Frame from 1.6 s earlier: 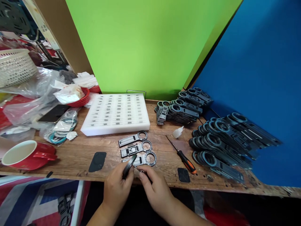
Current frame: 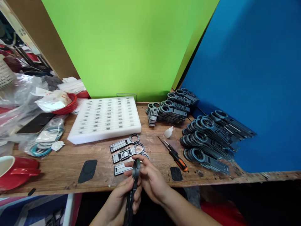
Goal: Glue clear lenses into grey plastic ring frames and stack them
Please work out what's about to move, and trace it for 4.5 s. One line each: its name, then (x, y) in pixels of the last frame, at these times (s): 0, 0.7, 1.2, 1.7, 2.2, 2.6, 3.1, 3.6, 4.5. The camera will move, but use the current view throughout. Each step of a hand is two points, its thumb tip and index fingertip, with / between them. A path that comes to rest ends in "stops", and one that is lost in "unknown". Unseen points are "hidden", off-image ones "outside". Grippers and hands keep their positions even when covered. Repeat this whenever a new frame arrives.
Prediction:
grey plastic ring frame: (132, 190) (134, 187) (134, 187) (137, 188) (136, 181) (135, 178) (133, 179) stops
left hand: (135, 177)/(139, 183) (136, 172)/(141, 182) (137, 169)/(141, 177) (140, 176)/(146, 182) (138, 188)/(142, 176) (135, 185)/(138, 172) (117, 166)/(117, 158) (118, 166)/(118, 159) (121, 152)/(123, 152)
right hand: (139, 172)/(134, 158) (138, 169)/(135, 159) (138, 175)/(134, 154) (143, 174)/(134, 163) (155, 178)/(149, 172) (152, 169)/(152, 168) (153, 166)/(153, 174) (154, 167)/(153, 173) (142, 146)/(146, 148)

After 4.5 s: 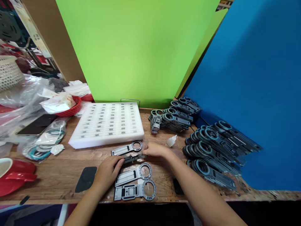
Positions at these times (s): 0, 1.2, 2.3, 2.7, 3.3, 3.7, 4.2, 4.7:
grey plastic ring frame: (130, 159) (128, 184) (118, 175) (118, 177) (120, 177) (121, 176) (120, 175) (116, 176)
small black screwdriver: (175, 158) (175, 158) (141, 179) (140, 179) (139, 179) (139, 178) (137, 176) (165, 159)
left hand: (123, 160)/(125, 159) (138, 172)/(136, 172) (128, 168)/(125, 162) (126, 172)/(126, 165) (125, 173)/(126, 167) (125, 173)/(128, 165) (124, 172)/(127, 165) (122, 161)/(121, 160)
right hand: (144, 153)/(148, 156) (152, 159)/(148, 160) (144, 184)/(139, 177) (142, 184)/(136, 177) (141, 184)/(135, 177) (139, 180)/(136, 178) (138, 171)/(134, 175) (163, 161)/(158, 155)

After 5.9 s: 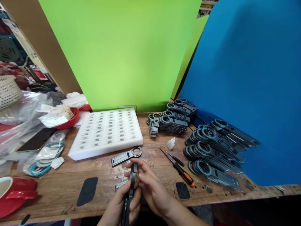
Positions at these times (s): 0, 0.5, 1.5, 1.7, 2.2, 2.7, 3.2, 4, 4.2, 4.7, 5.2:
grey plastic ring frame: (130, 192) (134, 192) (134, 164) (134, 166) (132, 167) stops
small white glue bottle: (171, 144) (171, 144) (171, 144) (171, 144) (170, 143) (174, 139) (166, 151) (154, 182) (153, 184) stops
left hand: (131, 180)/(137, 189) (138, 177)/(140, 195) (137, 164)/(138, 158) (130, 172)/(132, 163) (129, 189)/(129, 172) (130, 193)/(130, 178) (130, 195)/(131, 181) (137, 204)/(140, 191) stops
right hand: (138, 176)/(132, 161) (142, 174)/(136, 164) (145, 157)/(142, 157) (146, 157)/(145, 157) (171, 146)/(168, 145) (175, 138)/(172, 138) (167, 147)/(164, 148) (147, 176)/(150, 180) (145, 180)/(148, 181) (145, 177)/(147, 183) (144, 176)/(148, 183)

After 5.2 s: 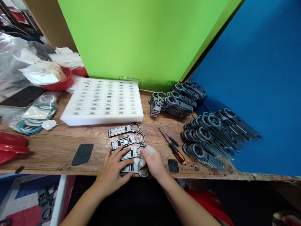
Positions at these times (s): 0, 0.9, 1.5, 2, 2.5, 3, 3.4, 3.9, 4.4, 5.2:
small white glue bottle: (146, 156) (146, 154) (149, 152) (154, 151) (159, 152) (162, 158) (162, 165) (163, 153) (150, 145) (146, 142)
right hand: (141, 149)/(143, 156) (142, 147)/(143, 154) (146, 145)/(146, 152) (151, 144)/(151, 151) (156, 146)/(156, 152) (158, 153)/(157, 157) (157, 160)/(156, 164) (169, 143)/(163, 150) (147, 140)/(148, 145) (143, 138)/(144, 144)

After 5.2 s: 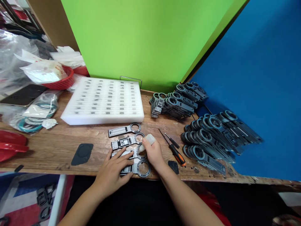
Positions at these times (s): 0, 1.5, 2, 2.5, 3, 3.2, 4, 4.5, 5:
small white glue bottle: (146, 143) (159, 140) (159, 145) (149, 132) (145, 132) (144, 131) (149, 125) (154, 127) (155, 133)
left hand: (130, 171)/(134, 164) (130, 172)/(134, 163) (130, 171)/(134, 164) (131, 148)/(130, 142) (131, 142)/(130, 136) stops
right hand: (144, 139)/(144, 145) (155, 137)/(154, 141) (156, 141)/(157, 146) (148, 129)/(149, 134) (142, 129)/(143, 133) (142, 128)/(142, 132) (147, 122)/(147, 126) (152, 124)/(152, 128) (152, 130)/(153, 134)

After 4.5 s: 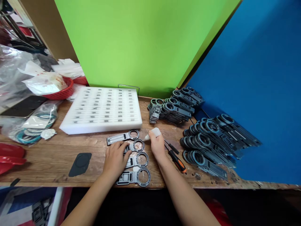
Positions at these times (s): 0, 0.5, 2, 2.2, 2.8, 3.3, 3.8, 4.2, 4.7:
small white glue bottle: (152, 134) (154, 139) (138, 129) (139, 128) (143, 126) (147, 127) (148, 131) (158, 130) (169, 128)
left hand: (130, 149)/(129, 144) (130, 150)/(129, 144) (125, 139)/(125, 133) (125, 139)/(125, 133) (125, 139)/(125, 133) (125, 139)/(125, 133) (125, 139)/(124, 133) (125, 138)/(124, 133) (121, 136)/(120, 132)
right hand: (150, 131)/(151, 135) (150, 137)/(152, 141) (136, 126)/(136, 128) (137, 125)/(137, 127) (142, 122)/(141, 125) (144, 124)/(145, 126) (145, 129)/(146, 131) (160, 125)/(157, 129) (170, 127)/(170, 125)

